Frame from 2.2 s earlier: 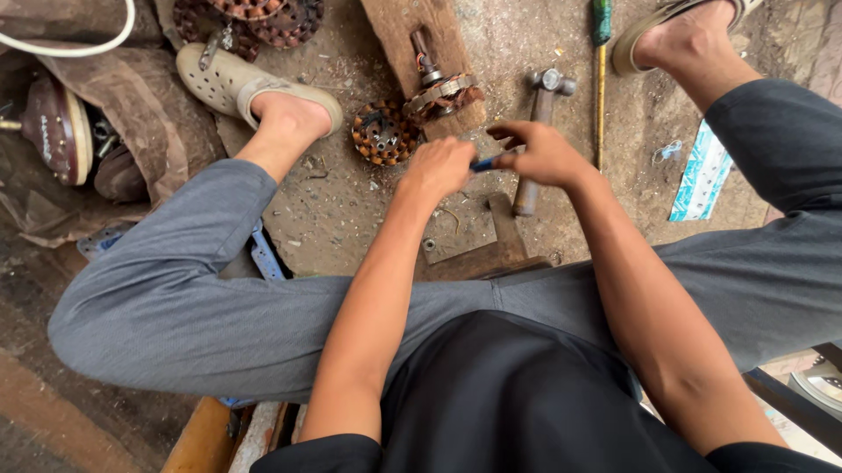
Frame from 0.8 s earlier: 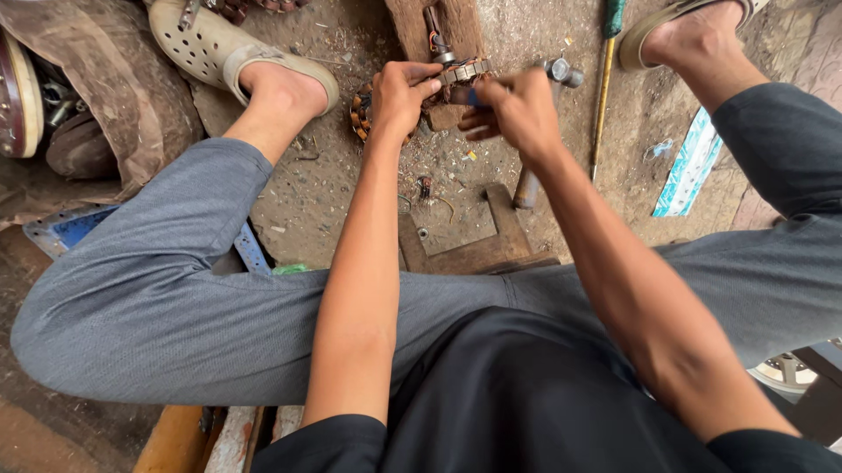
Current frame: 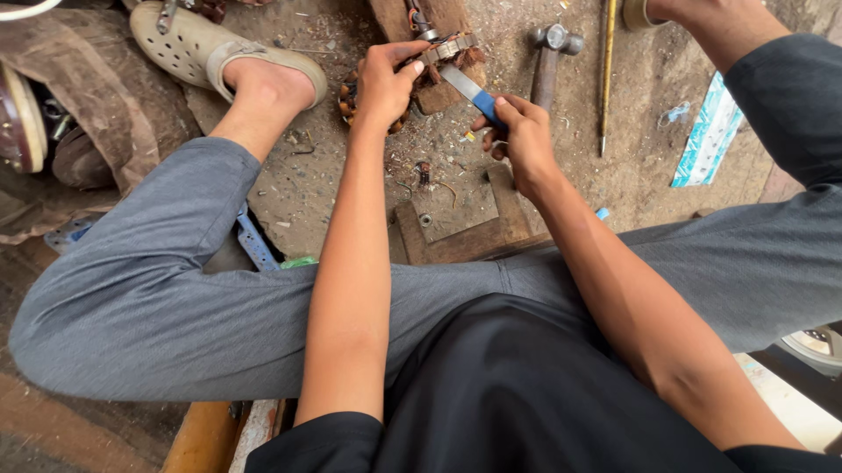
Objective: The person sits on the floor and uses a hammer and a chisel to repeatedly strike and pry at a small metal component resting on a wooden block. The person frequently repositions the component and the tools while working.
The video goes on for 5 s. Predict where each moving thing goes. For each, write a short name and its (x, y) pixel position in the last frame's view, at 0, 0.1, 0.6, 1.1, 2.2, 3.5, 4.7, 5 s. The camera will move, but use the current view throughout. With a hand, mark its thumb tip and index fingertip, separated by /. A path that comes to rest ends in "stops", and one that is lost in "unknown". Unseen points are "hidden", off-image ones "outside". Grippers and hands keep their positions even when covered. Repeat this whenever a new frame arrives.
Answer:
blue-handled chisel: (479, 99) (475, 98) (473, 99) (472, 101) (480, 94) hidden (441, 90) hidden
ball-peen hammer with wooden handle: (546, 76) (546, 76) (546, 76) (546, 76) (546, 76) (546, 76) (572, 55) (512, 126)
metal motor stator with shaft: (446, 50) (446, 51) (448, 53) (453, 52) (454, 52) (413, 28) (435, 66) (428, 44)
left hand: (421, 62)/(423, 39) (422, 62)/(425, 40) (424, 64)/(425, 41) (424, 68)/(426, 44) (425, 64)/(428, 42) (437, 67)/(433, 57) (421, 93)/(445, 50) (426, 80)/(447, 46)
right hand: (501, 97)/(480, 99) (499, 98)/(480, 100) (497, 101)/(483, 110) (493, 102)/(478, 112) (493, 110)/(489, 94) (438, 64)/(439, 53) (560, 122)/(564, 122) (535, 196)/(548, 194)

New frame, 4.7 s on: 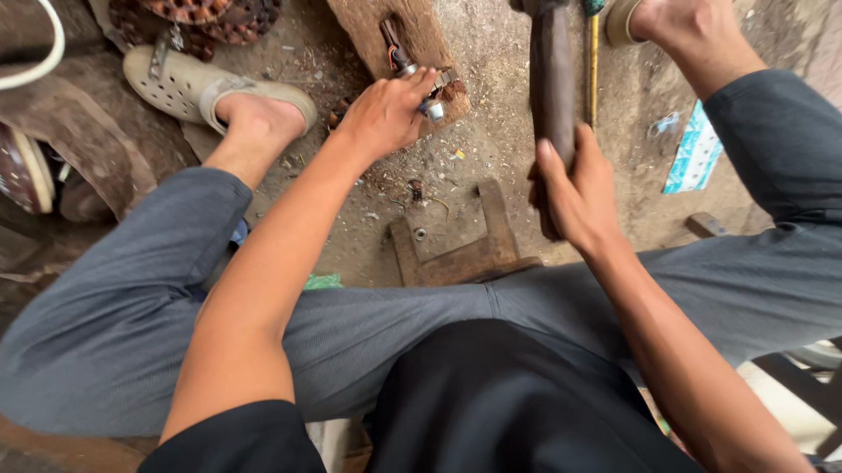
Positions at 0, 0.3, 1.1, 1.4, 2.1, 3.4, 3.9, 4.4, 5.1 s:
blue-handled chisel: (430, 106) hidden hidden hidden hidden (388, 80) (414, 78) (415, 60) (441, 69)
ball-peen hammer with wooden handle: (554, 76) (497, 148) (500, 152) (490, 158) (524, 135) (606, 132) (600, 132) (513, 142) (515, 145)
metal motor stator with shaft: (424, 81) (413, 61) (417, 66) (420, 67) (422, 67) (427, 81) (428, 62) (398, 48) (414, 60)
left hand: (410, 110)/(432, 68) (415, 97)/(434, 63) (415, 97)/(446, 55) (438, 87)/(449, 51) (430, 101)/(447, 63) (429, 73)/(408, 69) (445, 74)/(419, 80) (429, 57)/(425, 51) (447, 67)/(432, 38)
right hand: (542, 145)/(549, 141) (520, 218)/(534, 213) (521, 216)/(538, 202) (531, 222)/(545, 206) (534, 207)/(550, 204) (598, 184)/(580, 194) (594, 181)/(578, 193) (522, 211)/(539, 202) (515, 205)/(533, 181)

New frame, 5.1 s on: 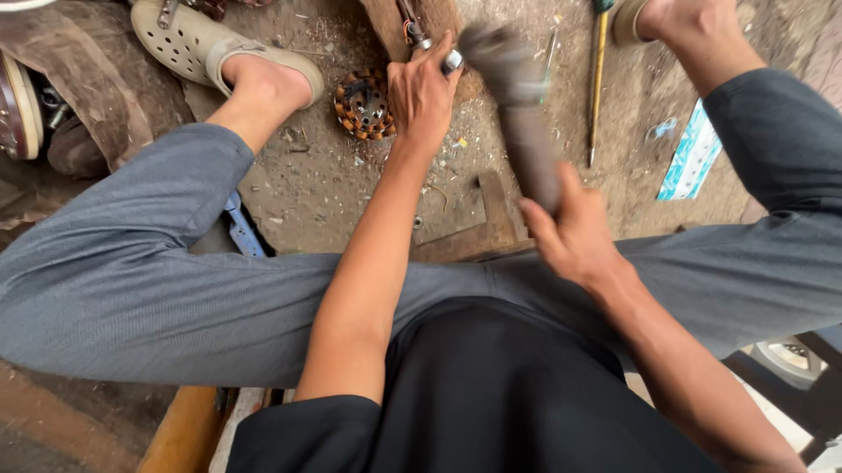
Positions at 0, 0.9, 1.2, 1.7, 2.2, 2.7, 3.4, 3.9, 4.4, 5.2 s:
blue-handled chisel: (451, 60) (386, 41) (410, 55) (441, 56) hidden hidden (388, 42) (408, 70) (412, 62) (409, 104)
ball-peen hammer with wooden handle: (524, 131) (580, 125) (574, 106) (575, 111) (484, 122) (490, 121) (580, 105) (564, 103) (486, 126) (563, 61)
metal motor stator with shaft: (426, 47) (439, 59) (445, 62) (458, 54) (418, 26) (423, 31) (441, 57) (433, 53) (411, 34) (432, 57)
left hand: (458, 59)/(446, 29) (417, 25)/(394, 22) (432, 53)/(417, 45) (443, 49)/(437, 30) (448, 55)/(439, 24) (454, 51)/(436, 13) (417, 44)/(416, 26) (415, 76)/(417, 62) (426, 76)/(426, 52) (394, 120)/(384, 119)
right hand: (521, 189)/(539, 169) (576, 138)/(559, 157) (567, 130)/(555, 149) (562, 135)/(555, 149) (500, 196)/(515, 175) (499, 180)/(521, 183) (571, 135)/(560, 155) (546, 140)/(545, 161) (502, 194)/(512, 173) (546, 135)/(560, 101)

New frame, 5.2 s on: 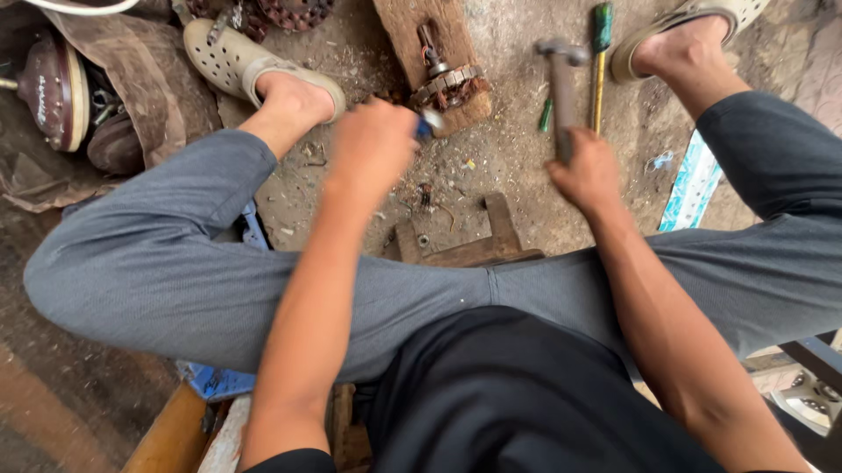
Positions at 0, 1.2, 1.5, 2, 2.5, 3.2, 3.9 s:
blue-handled chisel: (424, 126) (515, 182) (522, 162) (523, 120) (496, 117) (480, 115) (509, 110)
ball-peen hammer with wooden handle: (564, 99) (542, 96) stops
metal motor stator with shaft: (446, 85) (435, 89) (435, 89) (439, 89) (451, 77) (464, 74) hidden
left hand: (409, 140)/(400, 139) (407, 112)/(404, 97) (420, 120)/(418, 81) (401, 112)/(403, 81) (427, 99)/(432, 66) (437, 88)/(454, 58) unknown
right hand: (549, 164)/(562, 134) (509, 192)/(524, 191) (522, 170)/(521, 158) (529, 147)/(530, 120) (513, 141)/(514, 109) (492, 137)/(489, 112) (524, 124)/(518, 102)

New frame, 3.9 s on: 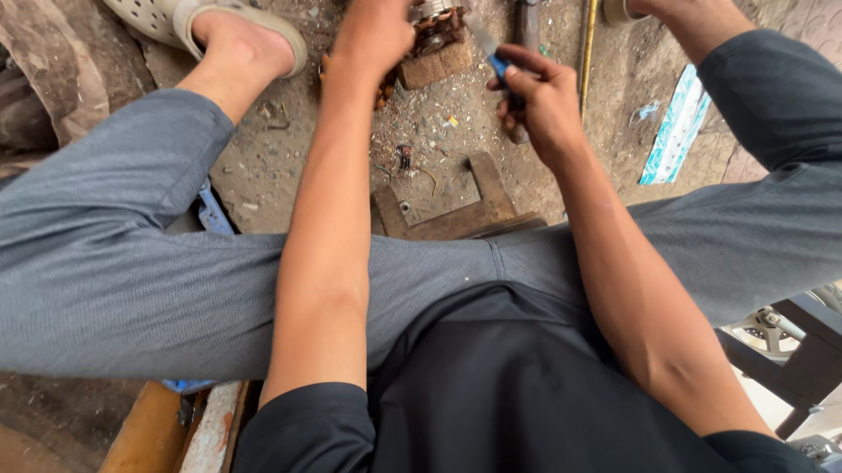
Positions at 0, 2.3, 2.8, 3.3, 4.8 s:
blue-handled chisel: (493, 55) (446, 58) (438, 56) (430, 54) (450, 46)
ball-peen hammer with wooden handle: (528, 29) (528, 29) (528, 29) (528, 29) (698, 15)
metal motor stator with shaft: hidden (439, 24) (435, 27) (417, 33) hidden
right hand: (510, 72)/(503, 46) (459, 80)/(457, 66) unknown

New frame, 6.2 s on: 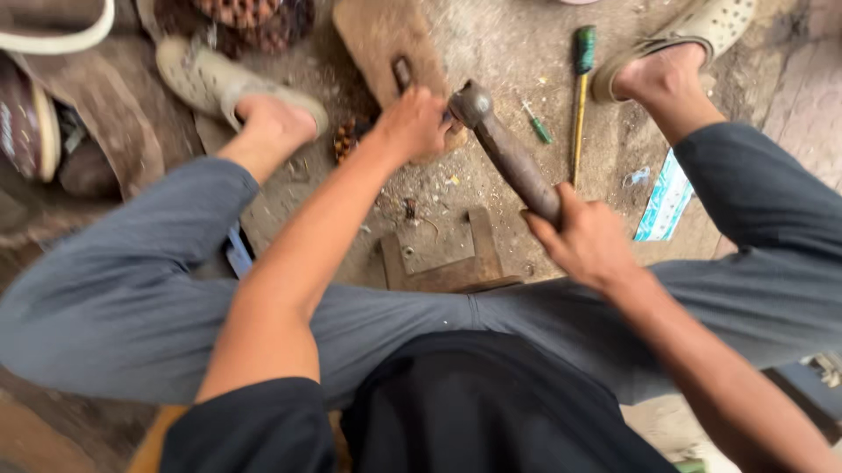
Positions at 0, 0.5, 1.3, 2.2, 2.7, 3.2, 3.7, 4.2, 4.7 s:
blue-handled chisel: (447, 118) (451, 116) (398, 87) (420, 117) (426, 123) (432, 127) (430, 117) stops
ball-peen hammer with wooden handle: (508, 155) (592, 159) (604, 159) (555, 168) (526, 180) (573, 174) (519, 163) (528, 169) (565, 124)
metal motor stator with shaft: (424, 100) (425, 111) (426, 120) (425, 117) (405, 102) (410, 103) (414, 105) (410, 107) (415, 118)
left hand: (460, 124)/(440, 116) (451, 137)/(429, 128) (415, 112)/(416, 99) (416, 125)/(415, 105) (409, 135)/(412, 118) (418, 130)/(421, 108) (421, 126)/(417, 111) (422, 125)/(421, 108) (409, 141)/(406, 105)
right hand: (540, 219)/(572, 214) (543, 223)/(560, 215) (567, 204)/(570, 215) (533, 232)/(553, 207) (521, 240)/(547, 228) (516, 243)/(538, 231) (503, 232)/(529, 227) (501, 232)/(523, 226) (536, 161)/(537, 172)

